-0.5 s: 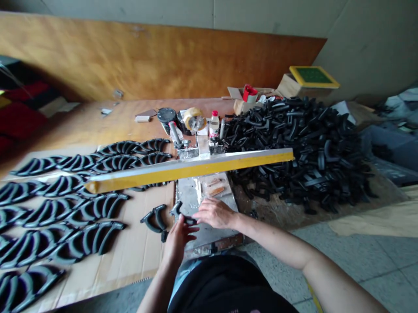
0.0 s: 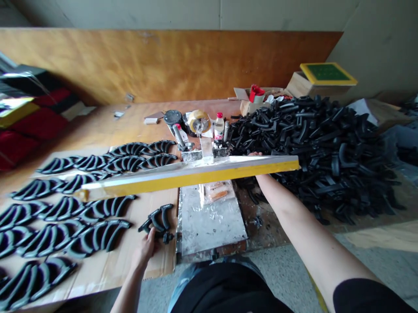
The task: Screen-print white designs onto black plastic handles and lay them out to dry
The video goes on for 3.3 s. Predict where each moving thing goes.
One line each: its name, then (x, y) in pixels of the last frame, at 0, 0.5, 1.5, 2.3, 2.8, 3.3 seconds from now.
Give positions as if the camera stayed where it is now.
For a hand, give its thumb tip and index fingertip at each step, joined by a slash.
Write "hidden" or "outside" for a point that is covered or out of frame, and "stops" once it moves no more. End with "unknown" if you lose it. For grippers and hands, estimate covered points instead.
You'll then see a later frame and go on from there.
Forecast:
screen printing frame: (199, 172) (199, 172) (205, 214) (210, 210) (208, 214) (202, 172)
small wooden squeegee: (206, 148) (206, 148) (206, 148) (206, 189) (203, 162) (200, 151)
black plastic handle: (148, 224) (152, 232) (136, 236) (136, 236) (136, 236) hidden
black plastic handle: hidden (224, 182) hidden hidden hidden (215, 189)
left hand: (157, 226)/(157, 241) (145, 225)/(150, 230) (166, 207)/(174, 201) (181, 212)/(180, 206) (176, 211)/(175, 202) (151, 175)/(161, 170)

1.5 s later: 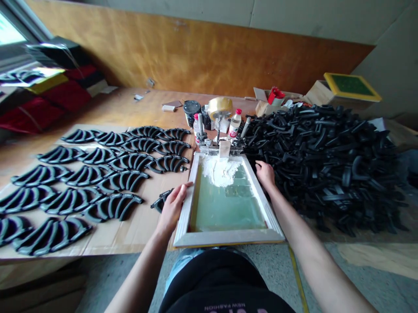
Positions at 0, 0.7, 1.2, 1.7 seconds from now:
screen printing frame: (225, 197) (223, 197) (224, 199) (233, 157)
small wooden squeegee: (225, 150) (225, 176) (226, 151) (226, 140)
left hand: (187, 186)/(192, 183) (195, 196)/(192, 190) (193, 192)/(190, 186) (182, 154)/(187, 152)
right hand: (251, 162)/(249, 162) (227, 181)/(225, 183) (226, 157)/(224, 145) (234, 181)/(232, 174)

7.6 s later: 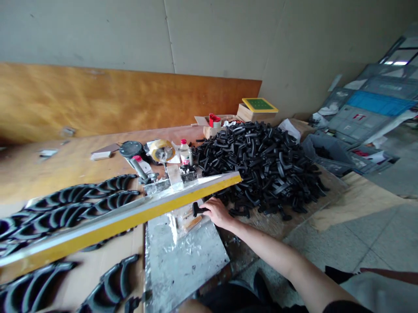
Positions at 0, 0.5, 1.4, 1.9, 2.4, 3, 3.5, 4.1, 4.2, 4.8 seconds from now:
screen printing frame: (163, 204) (163, 204) (185, 245) (181, 239) (176, 231) (186, 240) (185, 241) (181, 247) (181, 245) (169, 198)
small wooden squeegee: (174, 176) (174, 176) (174, 176) (174, 176) (174, 176) (182, 195) (186, 222) (178, 185) (176, 175) (176, 175)
black plastic handle: (201, 209) (182, 218) hidden hidden hidden hidden hidden hidden hidden (183, 218)
right hand: (204, 212)/(200, 208) (188, 222)/(182, 220) (198, 185)/(194, 176) (191, 220)/(195, 219) (213, 192)/(210, 192) (184, 197)/(184, 195) (188, 223)/(185, 227) (183, 188)/(176, 176) (195, 176)/(191, 166) (189, 221)/(187, 220)

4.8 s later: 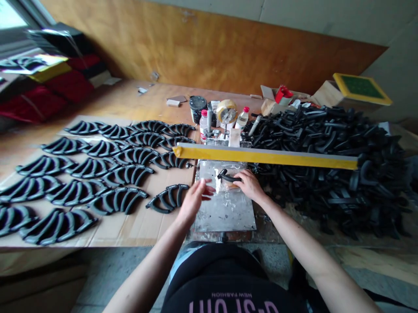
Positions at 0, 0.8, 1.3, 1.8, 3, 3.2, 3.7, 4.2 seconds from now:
black plastic handle: (167, 199) (160, 201) (169, 183) (161, 178) hidden hidden hidden hidden
black plastic handle: (162, 203) (155, 206) (166, 186) (156, 180) hidden hidden hidden hidden
black plastic handle: (229, 177) (145, 215) (159, 192) (148, 184) hidden hidden hidden hidden
bunch of nested black handles: (177, 194) (165, 194) (172, 178) (168, 174) hidden hidden hidden hidden
right hand: (234, 183)/(232, 181) (173, 203)/(176, 197) (183, 186)/(184, 181) (174, 193)/(171, 186) (273, 188)/(270, 177) (276, 189)/(276, 189) unknown

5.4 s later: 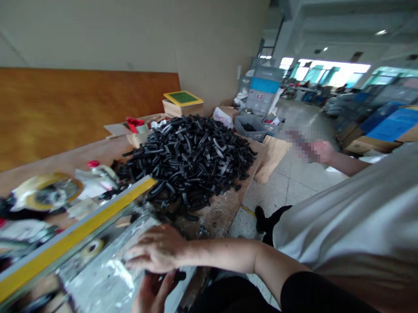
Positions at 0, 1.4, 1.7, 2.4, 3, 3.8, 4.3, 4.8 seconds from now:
screen printing frame: (75, 235) (50, 254) (88, 294) (134, 276) (130, 280) hidden hidden (22, 275)
small wooden squeegee: (84, 209) (84, 209) (84, 209) (123, 236) (125, 266) (89, 212) stops
black plastic handle: hidden (139, 252) hidden hidden hidden hidden hidden outside
left hand: (175, 266)/(169, 261) outside outside outside outside unknown
right hand: (129, 264)/(130, 254) (129, 273)/(115, 263) (152, 201)/(149, 200) (126, 235)/(125, 234) (136, 257)/(130, 267) (148, 163)/(135, 161) (206, 133)/(207, 122) (169, 211)/(165, 212)

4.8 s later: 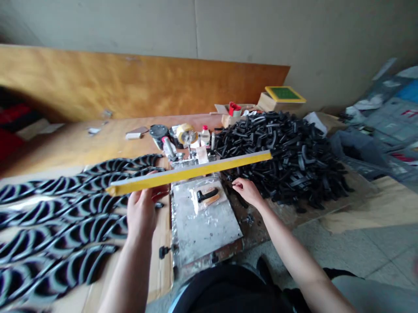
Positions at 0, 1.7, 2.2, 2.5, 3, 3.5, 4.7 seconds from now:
screen printing frame: (196, 170) (196, 171) (196, 171) (196, 171) (196, 171) (201, 204) (202, 213)
small wooden squeegee: (202, 156) (202, 156) (202, 156) (202, 156) (202, 156) (202, 156) (198, 202)
black plastic handle: hidden (258, 171) (207, 195) (207, 195) (200, 195) hidden hidden
right hand: (235, 186)/(232, 185) (263, 176)/(258, 168) (209, 194)/(215, 197) (212, 194)/(213, 186) (197, 205)/(195, 189) (230, 170)/(227, 167) (206, 201)/(203, 203)

